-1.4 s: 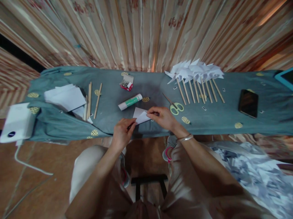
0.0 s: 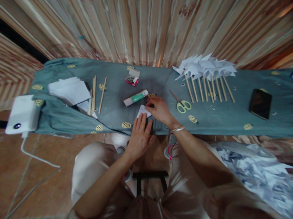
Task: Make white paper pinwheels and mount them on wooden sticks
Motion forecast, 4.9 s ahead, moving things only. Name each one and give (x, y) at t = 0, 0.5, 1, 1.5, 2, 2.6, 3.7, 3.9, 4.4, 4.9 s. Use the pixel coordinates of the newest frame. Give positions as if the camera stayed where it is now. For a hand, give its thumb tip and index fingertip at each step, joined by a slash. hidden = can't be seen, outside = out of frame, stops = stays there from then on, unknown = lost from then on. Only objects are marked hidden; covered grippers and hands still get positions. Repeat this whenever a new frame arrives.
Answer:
white square sheet of paper: (144, 113) (144, 113) (145, 112) (147, 112) (147, 113) (147, 112) (149, 114) (151, 116) stops
left hand: (151, 134)/(153, 120) (151, 134)/(153, 120) (149, 134)/(152, 121) (147, 133)/(151, 119) (137, 140)/(141, 124) (137, 141)/(139, 125) (145, 128)/(143, 115) (147, 125)/(149, 113) (151, 119)/(148, 110) (143, 121)/(146, 111)
right hand: (146, 107)/(145, 109) (146, 106)/(145, 108) (146, 112)/(148, 100) (156, 107)/(159, 98) (160, 106)/(159, 98) (163, 107)/(159, 98) (158, 111)/(152, 111) (158, 112)/(153, 112) (163, 114)/(157, 114) (162, 118)/(156, 118)

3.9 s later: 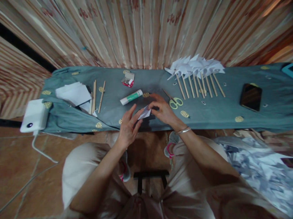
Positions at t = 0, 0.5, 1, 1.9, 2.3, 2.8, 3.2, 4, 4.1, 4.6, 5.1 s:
left hand: (141, 120)/(143, 110) (144, 115)/(143, 108) (138, 117)/(141, 109) (142, 118)/(143, 119) (142, 116)/(143, 119) (147, 124)/(151, 116) (148, 133)/(152, 121) stops
right hand: (152, 110)/(147, 110) (157, 111)/(151, 112) (155, 115)/(151, 115) (155, 115)/(154, 118) (155, 114)/(154, 112) (154, 113)/(154, 116) (153, 112)/(154, 115) (152, 111)/(153, 114) (152, 111)/(154, 114) (152, 111)/(152, 111) (152, 116)/(152, 110)

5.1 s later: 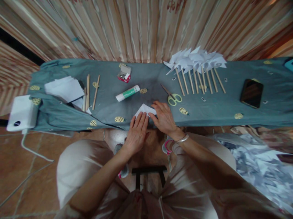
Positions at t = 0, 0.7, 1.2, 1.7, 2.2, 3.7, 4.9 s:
left hand: (147, 131)/(149, 117) (143, 131)/(145, 117) (135, 131)/(136, 117) (133, 132)/(133, 117) (133, 132)/(133, 118) (134, 130)/(134, 118) (137, 114)/(136, 110)
right hand: (149, 113)/(149, 106) (157, 111)/(154, 106) (159, 112)/(155, 106) (162, 112)/(155, 106) (168, 108)/(160, 100) (152, 112)/(151, 109) (156, 111)/(154, 112)

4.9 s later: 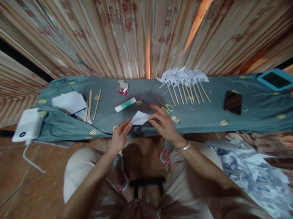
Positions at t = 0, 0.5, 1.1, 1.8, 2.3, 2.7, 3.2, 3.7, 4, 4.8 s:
white square sheet of paper: (140, 118) (145, 121) (157, 110) (136, 105) (126, 104) (120, 104) (116, 102) (121, 103) (122, 104) (124, 105)
scissors with light green handles: (163, 106) (163, 106) (163, 106) (163, 106) (164, 107) (160, 107) (140, 120) (139, 124) stops
left hand: (134, 123)/(133, 120) (141, 124)/(138, 121) (148, 113)/(146, 112) (136, 105)/(135, 102) (125, 105)/(124, 101) (119, 104)/(117, 100) (115, 101)/(115, 100) (119, 103)/(123, 101) (120, 105)/(124, 102) (121, 105)/(125, 103)
right hand: (150, 120)/(148, 121) (155, 122)/(154, 115) (163, 108)/(166, 107) (161, 101)/(160, 103) (163, 108)/(164, 106) (161, 111)/(160, 107) (138, 120)/(136, 124) (134, 126)/(132, 128) stops

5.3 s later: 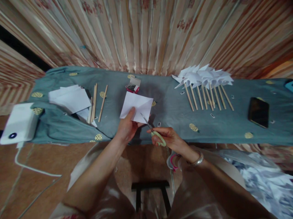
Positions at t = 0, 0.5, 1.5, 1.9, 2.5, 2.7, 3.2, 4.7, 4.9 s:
white square sheet of paper: (137, 108) (138, 108) (140, 109) (140, 109) (135, 106) (132, 105) (151, 117) (147, 108) (139, 104)
scissors with light green handles: (153, 131) (153, 130) (154, 130) (154, 130) (155, 133) (161, 133) (177, 113) (165, 115) (162, 119)
left hand: (135, 108)/(137, 104) (137, 108)/(138, 104) (138, 109)/(140, 105) (139, 109)/(140, 104) (134, 106)/(136, 103) (132, 106)/(134, 102) (152, 117)/(150, 112) (147, 110)/(146, 106) (141, 107)/(141, 102)
right hand: (152, 138)/(146, 134) (152, 138)/(147, 135) (152, 137)/(147, 135) (152, 136)/(147, 135) (155, 138)/(149, 138) (163, 138)/(155, 138) (172, 117)/(169, 114) (155, 120)/(158, 115) (157, 124)/(156, 121)

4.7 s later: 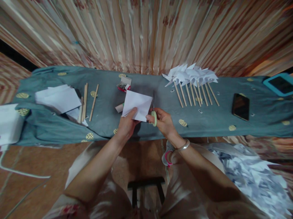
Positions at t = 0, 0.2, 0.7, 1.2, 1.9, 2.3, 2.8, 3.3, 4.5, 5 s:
white square sheet of paper: (137, 106) (130, 103) (129, 102) (130, 103) (130, 102) (131, 104) stops
scissors with light green handles: (154, 112) (151, 116) (148, 125) stops
left hand: (137, 108)/(137, 104) (131, 105)/(132, 100) (131, 104)/(133, 99) (132, 104)/(133, 100) stops
right hand: (145, 117)/(148, 112) (146, 121)/(147, 118) (144, 134)/(145, 130) (144, 132)/(145, 130) (144, 133)/(145, 130) stops

